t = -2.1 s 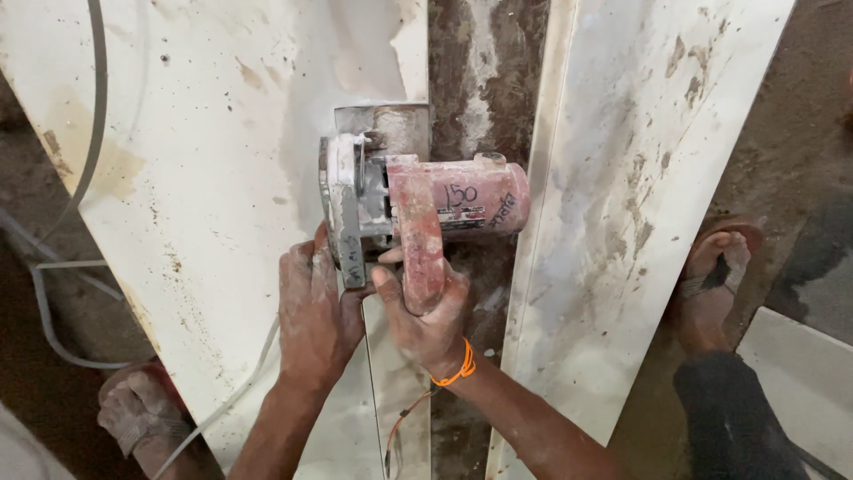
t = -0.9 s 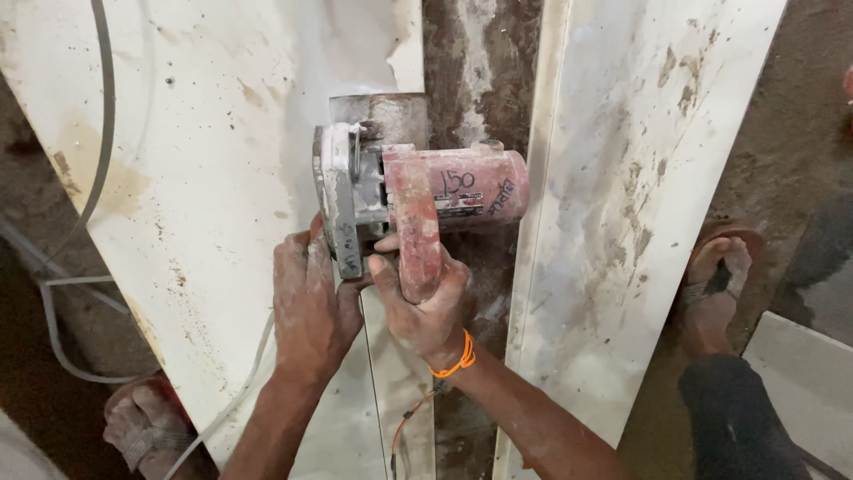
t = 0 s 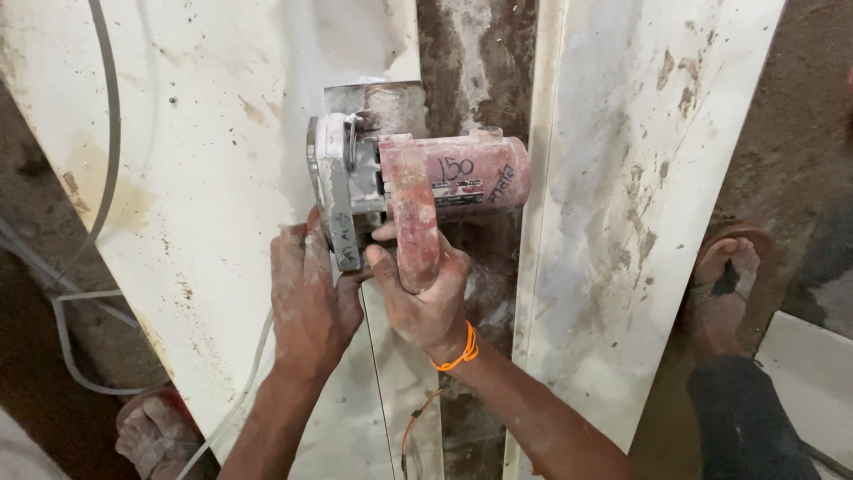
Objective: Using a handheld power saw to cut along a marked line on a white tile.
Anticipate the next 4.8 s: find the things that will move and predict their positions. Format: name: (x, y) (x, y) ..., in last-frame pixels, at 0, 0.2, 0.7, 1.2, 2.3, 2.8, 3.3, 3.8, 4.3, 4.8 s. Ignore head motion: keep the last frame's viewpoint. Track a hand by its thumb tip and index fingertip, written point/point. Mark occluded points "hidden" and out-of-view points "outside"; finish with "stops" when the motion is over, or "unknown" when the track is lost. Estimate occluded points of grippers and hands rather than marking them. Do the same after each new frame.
pink handheld power saw: (412, 180) (412, 178) (411, 173) (410, 168) (412, 157) (412, 152) (415, 150) (413, 149) (412, 153) (408, 160)
left hand: (358, 267)/(318, 203) (358, 264)/(319, 201) (355, 263)/(318, 197) (355, 260)/(317, 194) (353, 253)/(315, 184) (351, 250)/(314, 183) (347, 253)/(317, 185) (355, 250)/(314, 185) (351, 250)/(318, 191) (346, 254)/(309, 197)
right hand: (371, 250)/(380, 237) (370, 248)/(379, 235) (371, 246)/(379, 231) (373, 240)/(377, 226) (372, 232)/(380, 217) (373, 230)/(379, 213) (373, 229)/(381, 211) (376, 229)/(384, 213) (372, 232)/(380, 212) (369, 237)/(377, 219)

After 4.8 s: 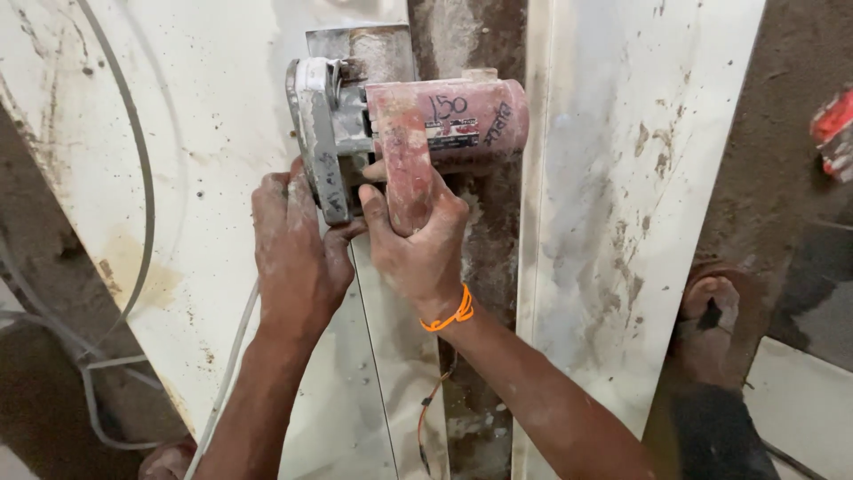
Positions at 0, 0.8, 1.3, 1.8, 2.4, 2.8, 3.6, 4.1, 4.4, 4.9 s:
pink handheld power saw: (400, 124) (391, 75) outside outside outside outside outside outside outside outside
thin translucent water hose: (228, 377) (178, 433) (178, 335) (22, 389) outside outside outside outside outside outside
left hand: (343, 224)/(309, 163) (339, 184)/(283, 116) (369, 84)/(293, 7) (293, 27)/outside outside outside outside outside outside outside
right hand: (364, 190)/(372, 174) (347, 141)/(368, 161) (385, 61)/(404, 74) (321, 74)/(346, 87) outside outside outside outside outside outside

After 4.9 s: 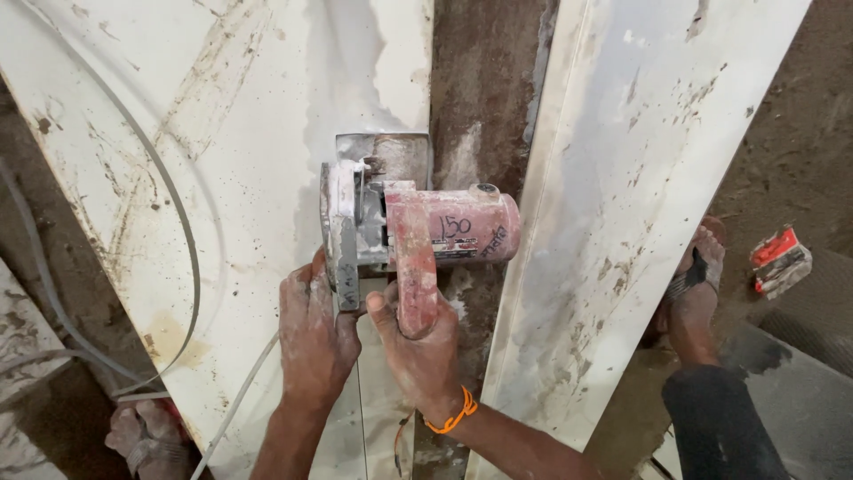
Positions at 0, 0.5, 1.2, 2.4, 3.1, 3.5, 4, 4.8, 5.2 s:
pink handheld power saw: (412, 225) (412, 216) (415, 204) (414, 184) (413, 239) (452, 370) (496, 394) (504, 395) (502, 390)
thin translucent water hose: (235, 403) (229, 399) (232, 391) (224, 385) (211, 465) outside outside outside outside
left hand: (349, 303)/(322, 249) (350, 294)/(322, 239) (348, 281)/(325, 225) (349, 269)/(323, 213) (350, 336)/(310, 282) outside/(252, 460) outside outside outside
right hand: (372, 300)/(381, 299) (372, 290)/(380, 292) (374, 273)/(382, 281) (368, 257)/(378, 268) (376, 317)/(388, 322) (485, 377)/(494, 317) (554, 394)/(530, 380) (563, 383)/(539, 391) (566, 378)/(541, 389)

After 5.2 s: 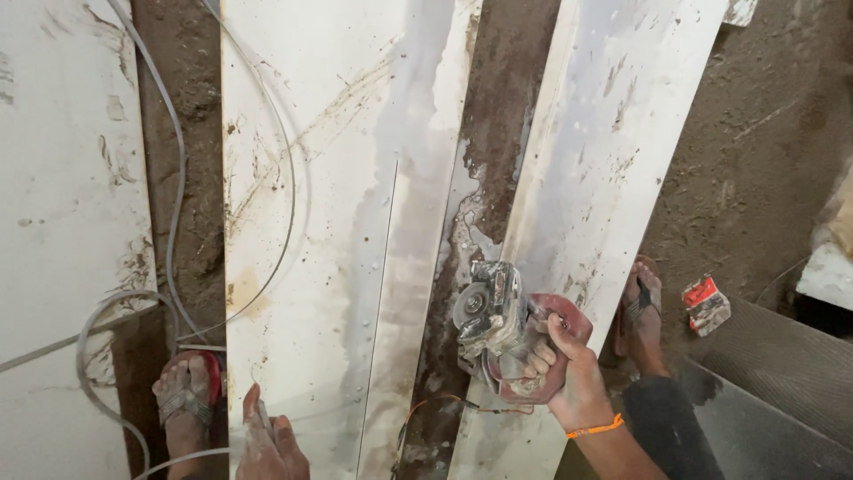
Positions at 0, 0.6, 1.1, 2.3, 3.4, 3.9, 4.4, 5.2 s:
thin translucent water hose: (189, 456) (191, 453) (190, 453) (197, 444) (199, 440) (201, 440) (203, 439) (215, 440)
left hand: (275, 416)/(243, 390) (275, 410)/(267, 397) (280, 416)/(274, 402) (280, 411)/(276, 399) (282, 414)/(275, 402) (284, 413)/(281, 405) (287, 411)/(280, 402) (317, 404)/(284, 372)

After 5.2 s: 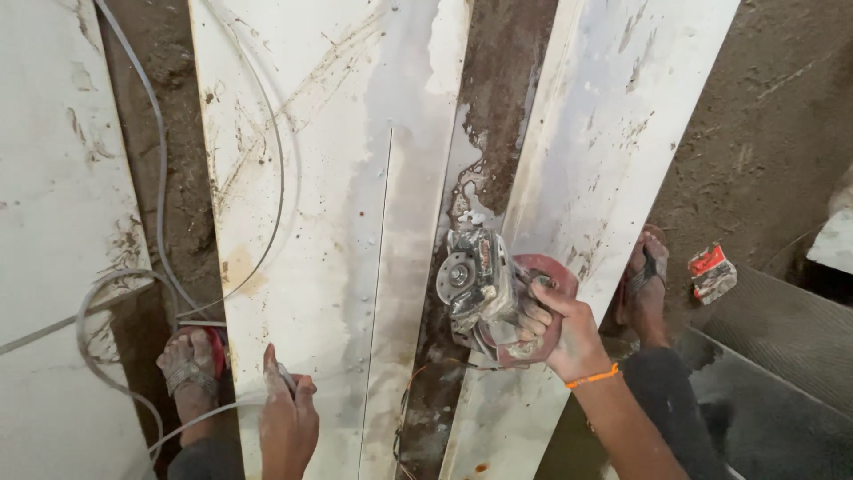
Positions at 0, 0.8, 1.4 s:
pink handheld power saw: (498, 291) (497, 263) (493, 295)
thin translucent water hose: (200, 417) (222, 411) (225, 408)
left hand: (304, 380)/(269, 348) (331, 307)/(310, 292) (334, 299)/(313, 287)
right hand: (541, 281)/(540, 290) (552, 272)/(553, 274) (544, 297)/(530, 279)

